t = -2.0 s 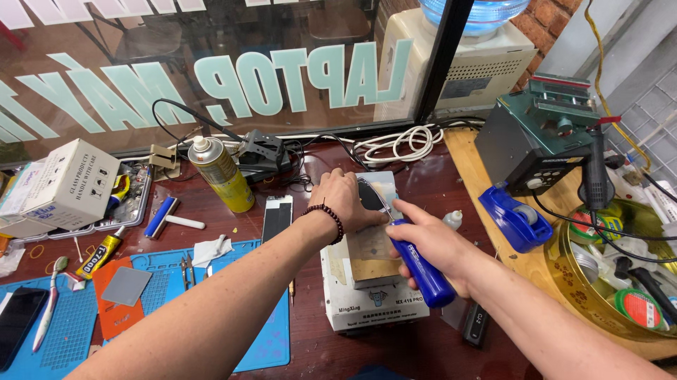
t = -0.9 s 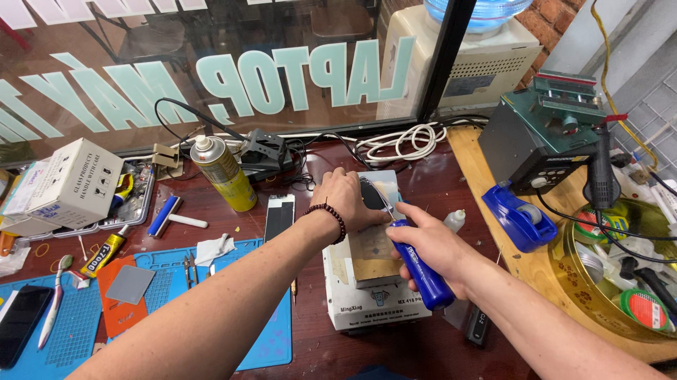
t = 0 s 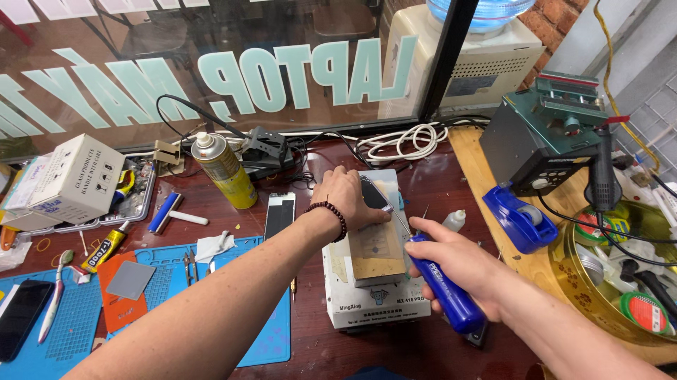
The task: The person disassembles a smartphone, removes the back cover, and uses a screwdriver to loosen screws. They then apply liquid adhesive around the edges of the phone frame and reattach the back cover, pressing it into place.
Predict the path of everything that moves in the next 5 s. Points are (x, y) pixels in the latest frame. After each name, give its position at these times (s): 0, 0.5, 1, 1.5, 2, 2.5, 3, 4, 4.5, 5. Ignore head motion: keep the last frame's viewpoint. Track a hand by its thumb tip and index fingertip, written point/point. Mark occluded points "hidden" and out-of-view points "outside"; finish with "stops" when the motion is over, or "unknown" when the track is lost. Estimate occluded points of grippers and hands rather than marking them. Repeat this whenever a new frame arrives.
blue electric glue-remover tool: (444, 284) (456, 278) (457, 281) (459, 278) (458, 277) (461, 277) (437, 270) (423, 251) (440, 242) (384, 261)
left hand: (386, 222)/(352, 187) (389, 218)/(354, 186) (395, 214)/(357, 187) (396, 213)/(357, 188) (394, 214)/(357, 188) (396, 215)/(358, 187) (395, 216)/(357, 185) (393, 215)/(355, 183) (381, 184)/(377, 185) (299, 205)/(303, 211)
right hand: (407, 243)/(413, 222) (419, 239)/(418, 223) (418, 242)/(417, 224) (421, 240)/(419, 223) (419, 240)/(415, 223) (422, 239)/(419, 223) (405, 235)/(405, 213) (391, 220)/(398, 200) (411, 214)/(412, 174) (361, 266)/(345, 205)

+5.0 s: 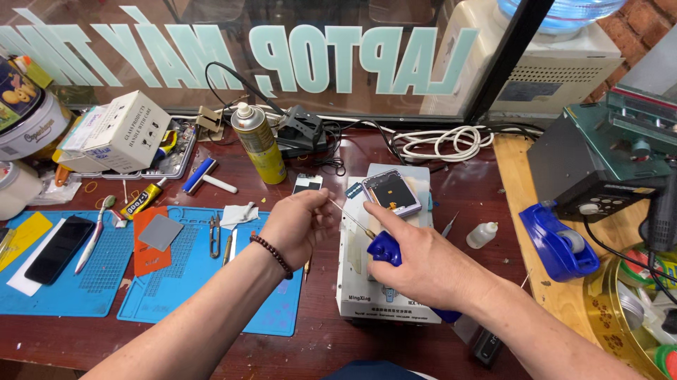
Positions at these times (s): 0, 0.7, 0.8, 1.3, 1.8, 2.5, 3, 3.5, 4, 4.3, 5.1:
blue electric glue-remover tool: (400, 266) (385, 266) (388, 268) (358, 245) (342, 245) (497, 268) (500, 287) (445, 250) (449, 274) (455, 278) (504, 283)
purple flip phone: (391, 194) (391, 194) (391, 194) (391, 194) (391, 194) (391, 200) (402, 196) (386, 184) (393, 216) (397, 217) (403, 219)
left hand: (323, 192)/(327, 199) (330, 209)/(334, 215) (318, 198)/(322, 207) (337, 216)/(348, 222) (325, 221)/(332, 217) (390, 221)/(381, 173) (409, 219)/(400, 174) (374, 154)/(397, 178) (383, 224)/(394, 216) (391, 220)/(392, 215) (408, 226)/(385, 196)
right hand: (374, 267)/(369, 200) (355, 271)/(359, 204) (361, 273)/(366, 208) (330, 252)/(338, 186) (316, 262)/(324, 192) (474, 242)/(484, 241) (468, 268)/(481, 262) (417, 240)/(431, 229) (417, 260)/(432, 252) (420, 262)/(435, 257) (493, 258)/(513, 269)

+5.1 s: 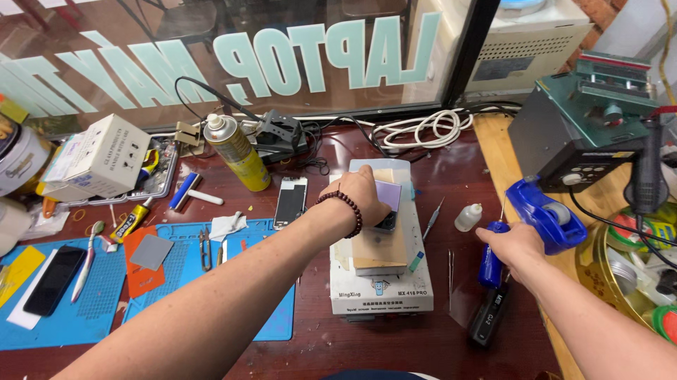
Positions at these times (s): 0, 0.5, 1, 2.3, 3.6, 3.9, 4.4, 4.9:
blue electric glue-remover tool: (492, 256) (477, 250) (442, 238) stops
purple flip phone: (384, 205) (373, 201) (373, 201) (373, 201) (368, 197) (367, 195) (376, 189) (340, 148)
dark razor blade: (322, 184) (322, 184) (322, 184) (347, 170) (363, 168) (384, 145) (410, 173) (355, 210)
left hand: (386, 211)/(362, 185) (341, 190)/(332, 195) (225, 222)/(226, 221) (338, 174)/(331, 171) (366, 230)/(348, 165) (363, 224)/(343, 154) (385, 206)/(353, 173) (326, 145)/(335, 143)
right hand: (479, 233)/(501, 242) (466, 231)/(488, 225) (487, 161)/(495, 156) (365, 176)/(364, 139) (374, 171)/(379, 167) (394, 153)/(400, 156) (414, 183)/(417, 185) (375, 174)/(380, 174)

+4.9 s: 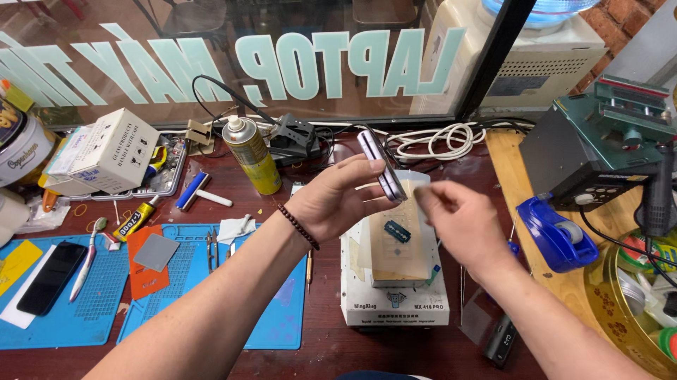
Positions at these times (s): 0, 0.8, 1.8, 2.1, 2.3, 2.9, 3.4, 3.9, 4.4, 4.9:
purple flip phone: (381, 166) (381, 168) (353, 172) (367, 166) (363, 161) (374, 156) (391, 215) (399, 226) (395, 234) (394, 236)
dark razor blade: (397, 230) (397, 230) (392, 228) (395, 228) (395, 228) (425, 163) (405, 162) (428, 163) (405, 170) (394, 183)
left hand: (377, 164)/(383, 161) (373, 202)/(392, 169) (360, 189)/(365, 178) (357, 172)/(363, 166) (359, 175)/(359, 165) (385, 168)/(378, 158) (385, 184)/(394, 187) (389, 211)/(388, 210) (381, 224)/(366, 213) (387, 208)/(373, 180)
right hand: (417, 194)/(417, 193) (442, 168)/(431, 118) (395, 243)/(401, 220) (397, 239)/(404, 222) (401, 238)/(406, 226) (429, 169)/(412, 165) (421, 170)/(415, 176) (433, 174)/(437, 170) (413, 177)/(416, 173) (402, 184)/(403, 179)

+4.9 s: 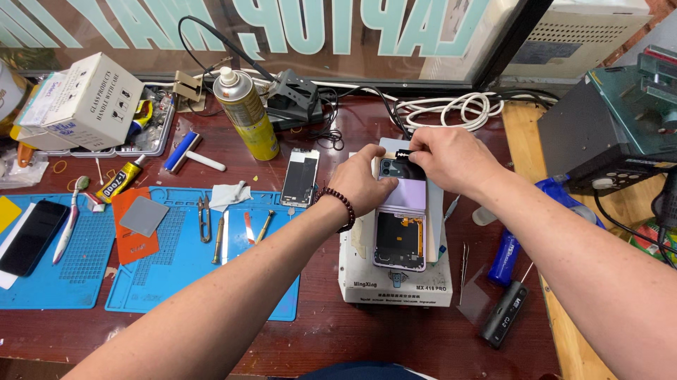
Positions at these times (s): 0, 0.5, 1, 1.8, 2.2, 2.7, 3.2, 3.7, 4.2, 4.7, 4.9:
small clear dropper bottle: (483, 215) (483, 215) (483, 215) (483, 215) (496, 209) (481, 177) (454, 176) (468, 177) (502, 196) (492, 207) (492, 207)
right hand: (414, 157)/(416, 151) (415, 157)/(417, 152) (413, 159)/(419, 156) (542, 167)/(547, 153) (481, 216)/(495, 204) (463, 189)/(474, 164) (441, 184)/(450, 166) (457, 183)/(466, 167) (492, 202)/(512, 186) (481, 216)/(525, 167) (527, 165)/(551, 146)

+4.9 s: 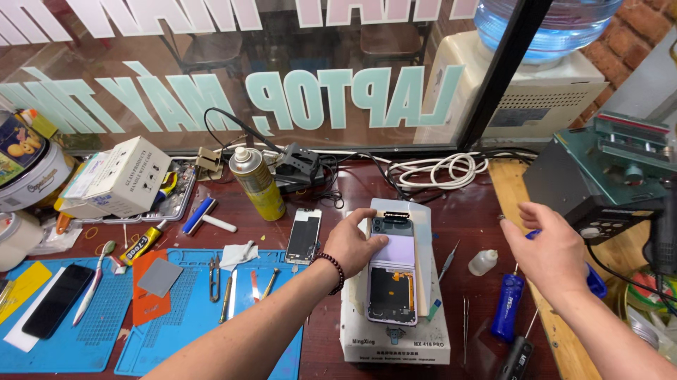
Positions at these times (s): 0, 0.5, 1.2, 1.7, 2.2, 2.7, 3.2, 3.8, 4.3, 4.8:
dark razor blade: (397, 215) (398, 213) (395, 214) (395, 214) (394, 212) (382, 212) (384, 212) (382, 212) (386, 212) (390, 216)
left hand: (386, 241)/(375, 214) (386, 239)/(374, 212) (385, 241)/(373, 212) (382, 253)/(371, 228) (396, 251)/(369, 219) (396, 253)/(369, 208) (395, 252)/(369, 212) (396, 253)/(369, 214) stops
right hand: (504, 223)/(524, 205) (390, 224)/(395, 186) (394, 215)/(400, 212) (396, 219)/(400, 215) (398, 216)/(402, 213) (388, 214)/(394, 214) (389, 216)/(395, 213) (388, 216)/(394, 214) (391, 218)/(398, 215) (394, 221)/(401, 219)

